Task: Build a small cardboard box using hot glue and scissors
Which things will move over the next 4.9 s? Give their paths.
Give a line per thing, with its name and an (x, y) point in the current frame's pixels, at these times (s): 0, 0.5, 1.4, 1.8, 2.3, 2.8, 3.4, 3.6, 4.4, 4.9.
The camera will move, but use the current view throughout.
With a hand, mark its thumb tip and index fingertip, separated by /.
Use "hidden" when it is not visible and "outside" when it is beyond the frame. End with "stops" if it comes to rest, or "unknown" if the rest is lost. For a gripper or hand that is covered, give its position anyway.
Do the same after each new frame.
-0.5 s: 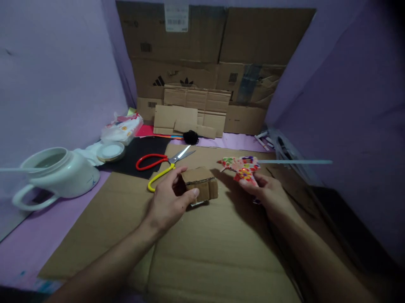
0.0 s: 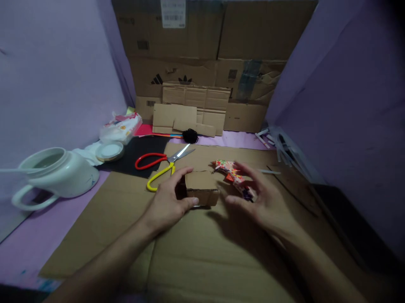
small cardboard box: (199, 189) (216, 197) (207, 192) stops
left hand: (198, 199)/(194, 170) (206, 204)/(201, 169) (191, 201)/(203, 195) (191, 198)/(201, 193) (197, 203)/(202, 194) (197, 204)/(202, 194) (198, 204)/(206, 196) (199, 204)/(204, 196) (197, 204)/(201, 198) (196, 200)/(200, 196)
right hand: (224, 195)/(232, 162) (216, 211)/(213, 175) (209, 215)/(213, 195) (207, 217)/(212, 195) (209, 210)/(214, 190) (213, 211)/(210, 189) (215, 207)/(207, 199) (214, 207)/(207, 199) (211, 206)/(210, 201) (210, 204)/(211, 200)

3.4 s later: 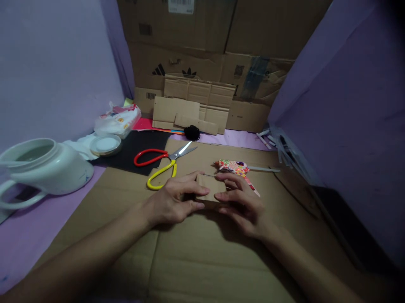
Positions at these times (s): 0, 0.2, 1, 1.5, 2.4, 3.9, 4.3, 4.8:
small cardboard box: (210, 191) (211, 191) (210, 190) (212, 190) (211, 193) (214, 204) (213, 203) (202, 193)
left hand: (204, 206)/(213, 197) (204, 205)/(210, 196) (202, 205)/(207, 198) (202, 201)/(207, 197) (204, 204)/(206, 196) (210, 203)/(207, 183) (208, 202)/(202, 179) (196, 191)/(192, 173)
right hand: (221, 209)/(215, 201) (220, 208)/(214, 201) (216, 207)/(216, 203) (216, 205)/(217, 201) (213, 209)/(218, 201) (212, 206)/(213, 187) (217, 213)/(214, 181) (235, 179)/(236, 181)

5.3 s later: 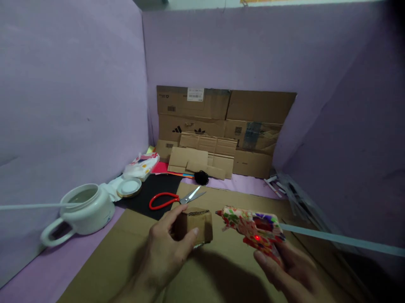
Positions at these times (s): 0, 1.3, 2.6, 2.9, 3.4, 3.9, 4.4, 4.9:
small cardboard box: (195, 227) (199, 227) (201, 233) (200, 235) (201, 236) (201, 232) (203, 234) (203, 236)
floral hot glue gun: (255, 227) (242, 233) (257, 227) (247, 235) (252, 230) (250, 239) (247, 236) (254, 225)
left hand: (192, 228)/(187, 206) (198, 233)/(192, 212) (201, 232)/(193, 212) (202, 235)/(195, 213) (207, 241)/(196, 211) (210, 238)/(198, 214) (214, 239)/(198, 222) (212, 242)/(198, 223)
right hand: (254, 249)/(250, 245) (241, 252)/(232, 234) (257, 243)/(244, 233) (246, 255)/(233, 234) (250, 250)/(239, 241) (249, 257)/(237, 240) (245, 256)/(237, 246) (251, 243)/(247, 243)

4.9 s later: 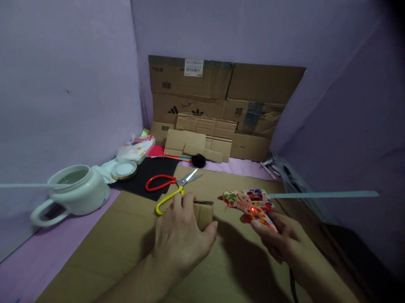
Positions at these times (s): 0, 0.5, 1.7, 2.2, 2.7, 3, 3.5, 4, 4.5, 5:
small cardboard box: (200, 214) (212, 210) (220, 226) (217, 227) (218, 226) (217, 227) (221, 228) (216, 230) stops
floral hot glue gun: (250, 203) (243, 194) (241, 201) stops
left hand: (208, 219)/(195, 203) (207, 220)/(202, 201) (214, 234)/(224, 217) (207, 238)/(218, 205) (210, 240)/(219, 224) (212, 241)/(221, 226) (214, 231)/(218, 204) (211, 228)/(210, 199) (210, 229)/(211, 205) (213, 237)/(213, 202)
right hand: (247, 219)/(242, 219) (238, 203)/(238, 210) (226, 252)/(225, 224) (219, 253)/(221, 226) (218, 243)/(224, 229) (218, 247)/(223, 230) (229, 237)/(229, 216) (225, 239)/(225, 218) (222, 237)/(223, 217) (225, 244)/(218, 213)

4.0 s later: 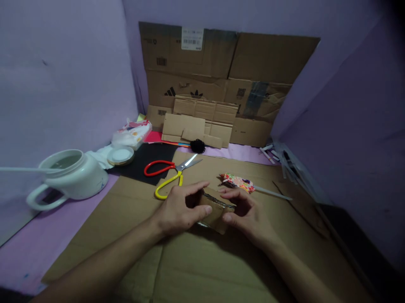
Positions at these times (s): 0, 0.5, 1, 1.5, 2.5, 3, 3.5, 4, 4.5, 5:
small cardboard box: (215, 210) (214, 210) (214, 210) (217, 214) (219, 219) (218, 211) (217, 215) (217, 219) stops
left hand: (210, 209)/(209, 183) (209, 209)/(210, 188) (212, 217)/(212, 185) (216, 219)/(215, 189) (211, 223)/(211, 202) (206, 192)/(205, 184) (211, 212)/(206, 187) (205, 218)/(206, 189) (209, 201)/(207, 206) (209, 201)/(207, 205)
right hand: (224, 219)/(224, 200) (221, 216)/(222, 198) (224, 222)/(217, 195) (224, 224)/(218, 196) (229, 226)/(222, 199) (223, 229)/(218, 208) (225, 232)/(219, 214) (216, 236)/(213, 221) (222, 230)/(220, 207) (220, 228)/(217, 206)

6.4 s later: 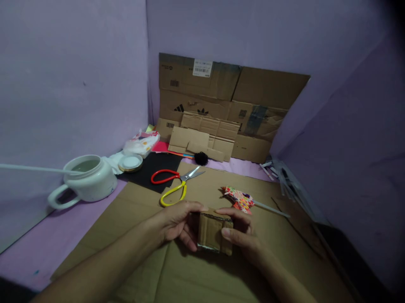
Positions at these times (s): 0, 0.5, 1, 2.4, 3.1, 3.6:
left hand: (206, 210)/(211, 227) (206, 211)/(212, 225) (210, 208)/(209, 215) (212, 216)/(205, 209) (209, 222)/(212, 208) (211, 220)/(212, 211)
right hand: (223, 234)/(219, 214) (223, 236)/(218, 216) (223, 231)/(219, 217) (221, 238)/(219, 230) (223, 243)/(223, 237) (224, 244)/(224, 236)

